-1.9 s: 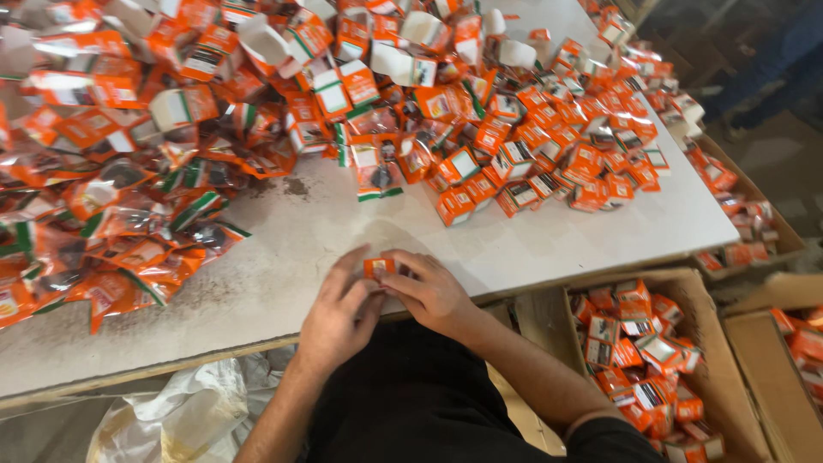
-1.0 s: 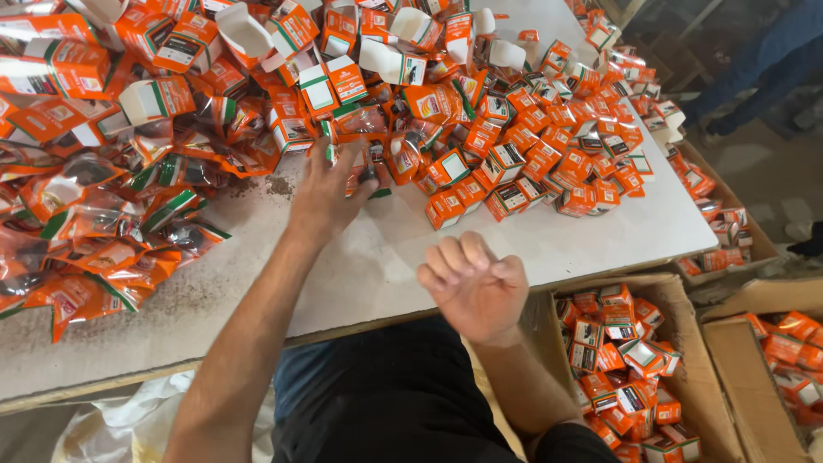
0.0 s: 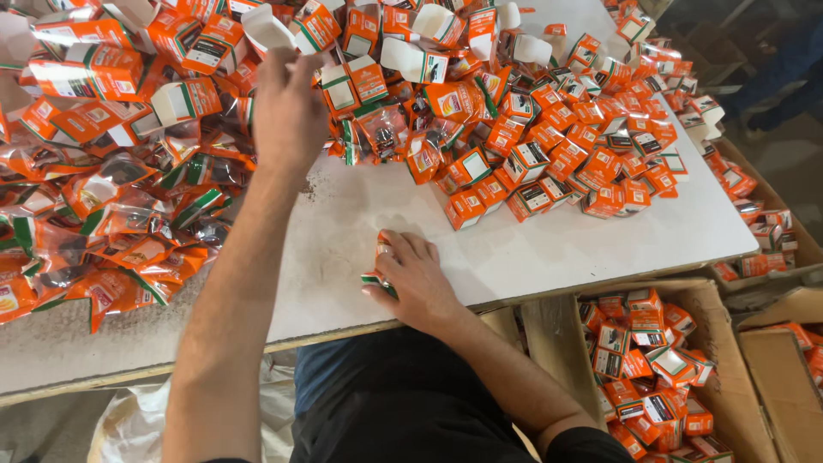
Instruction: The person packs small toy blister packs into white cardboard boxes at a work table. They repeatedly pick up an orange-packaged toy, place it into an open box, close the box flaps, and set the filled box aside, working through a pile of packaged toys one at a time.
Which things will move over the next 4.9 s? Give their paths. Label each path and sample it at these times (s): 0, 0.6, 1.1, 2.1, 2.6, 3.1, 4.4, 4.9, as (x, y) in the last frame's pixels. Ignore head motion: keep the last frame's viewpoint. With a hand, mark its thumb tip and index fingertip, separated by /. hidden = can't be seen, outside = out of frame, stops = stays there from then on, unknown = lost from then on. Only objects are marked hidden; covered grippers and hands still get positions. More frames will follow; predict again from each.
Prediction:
orange and clear toy packet: (381, 266) (401, 275) (415, 273) (432, 271) (387, 265) (389, 271) hidden hidden
small orange cardboard box: hidden (340, 184) (383, 281) (386, 266) (380, 267) (385, 266) (386, 274) (445, 237)
left hand: (322, 86)/(321, 53) (365, 212)/(355, 191) (370, 311)/(364, 277) (388, 293)/(374, 256) (391, 293)/(381, 249) (392, 294)/(378, 261) (390, 295)/(371, 272) (285, 235)/(274, 221)
right hand: (366, 292)/(377, 264) (406, 272)/(394, 262) (396, 273)/(406, 251) (441, 294)/(439, 250) (413, 286)/(390, 268) (398, 285)/(394, 255) (393, 284)/(388, 263) (451, 252)/(452, 229)

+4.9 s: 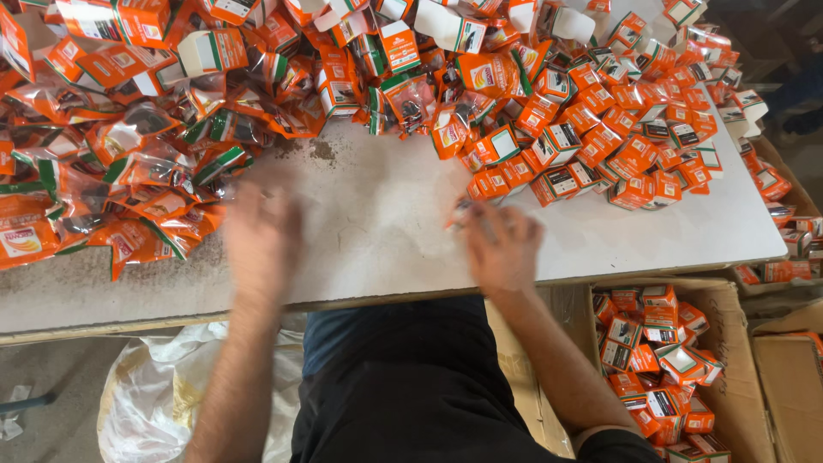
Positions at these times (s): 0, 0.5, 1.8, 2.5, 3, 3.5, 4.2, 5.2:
orange and clear toy packet: (219, 168) (217, 158) (431, 239) (428, 253) (430, 252) (425, 233) (402, 238) hidden
small orange cardboard box: (213, 51) (213, 51) (229, 65) (391, 236) stops
left hand: (303, 202)/(292, 186) (224, 154)/(227, 145) (199, 36)/(184, 18) (364, 260)/(384, 236) (392, 261)/(377, 236) (396, 272)/(394, 218) (395, 272)/(390, 236) (392, 265)/(392, 243)
right hand: (466, 233)/(470, 208) (405, 252)/(402, 229) (407, 228)/(406, 213) (415, 237)/(413, 223) (418, 268)/(427, 237) (423, 253)/(409, 236) (397, 255)/(400, 238) (403, 248)/(402, 236)

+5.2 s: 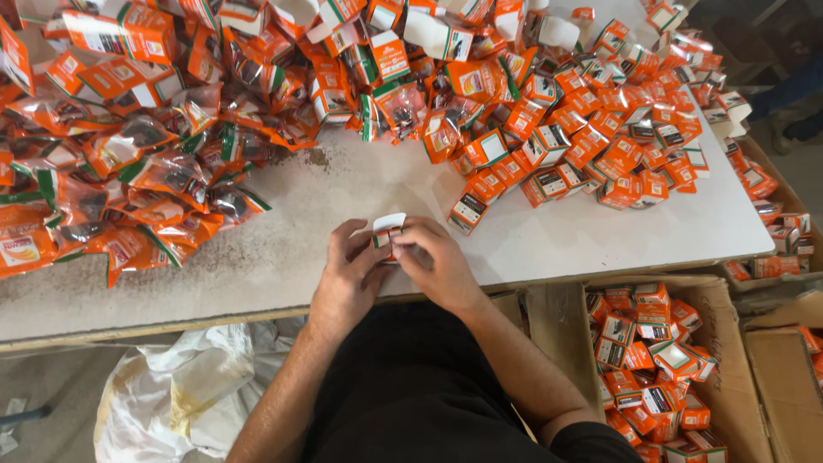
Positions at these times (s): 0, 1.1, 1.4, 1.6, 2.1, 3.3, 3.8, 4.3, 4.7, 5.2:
small orange cardboard box: (388, 238) (390, 253) (388, 254) (390, 253) (452, 219) (459, 178) stops
orange and clear toy packet: (401, 109) (401, 109) (401, 109) (401, 109) (401, 109) (382, 202) (426, 245) (442, 253) (430, 251) (427, 249)
small orange cardboard box: (390, 57) (390, 57) (390, 57) (390, 57) (390, 57) (390, 65) (397, 72) (388, 252) (395, 260) (395, 241)
left hand: (388, 268)/(387, 247) (392, 272)/(382, 235) (391, 275)/(384, 251) (380, 277)/(383, 265) (389, 278)/(383, 252) (385, 83)/(380, 41) (423, 93)/(398, 65) (390, 281)/(375, 250) (363, 281)/(371, 264) (397, 265)/(381, 229)
right hand: (398, 251)/(396, 240) (403, 265)/(389, 243) (402, 265)/(388, 244) (403, 276)/(391, 251) (449, 240)/(454, 208) (384, 235)/(380, 187) (404, 255)/(423, 233) (436, 246)/(426, 235) (411, 246)/(419, 228) (408, 267)/(425, 230)

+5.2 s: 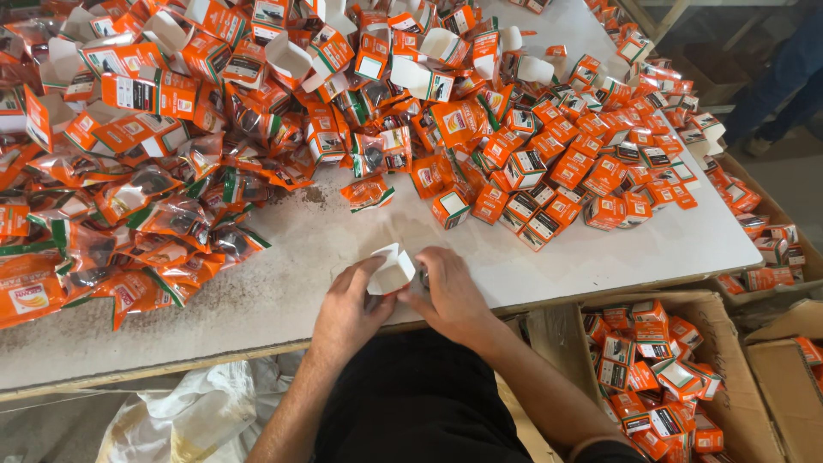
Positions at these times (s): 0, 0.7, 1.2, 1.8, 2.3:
orange and clear toy packet: (423, 277) (393, 272) (394, 267) (397, 268) (398, 272)
left hand: (395, 294)/(378, 259) (395, 304)/(382, 256) (396, 304)/(385, 270) (399, 304)/(386, 273) (396, 300)/(397, 279)
right hand: (406, 295)/(420, 258) (399, 301)/(391, 269) (403, 299)/(398, 281) (398, 289)/(399, 279) (410, 287)/(405, 265)

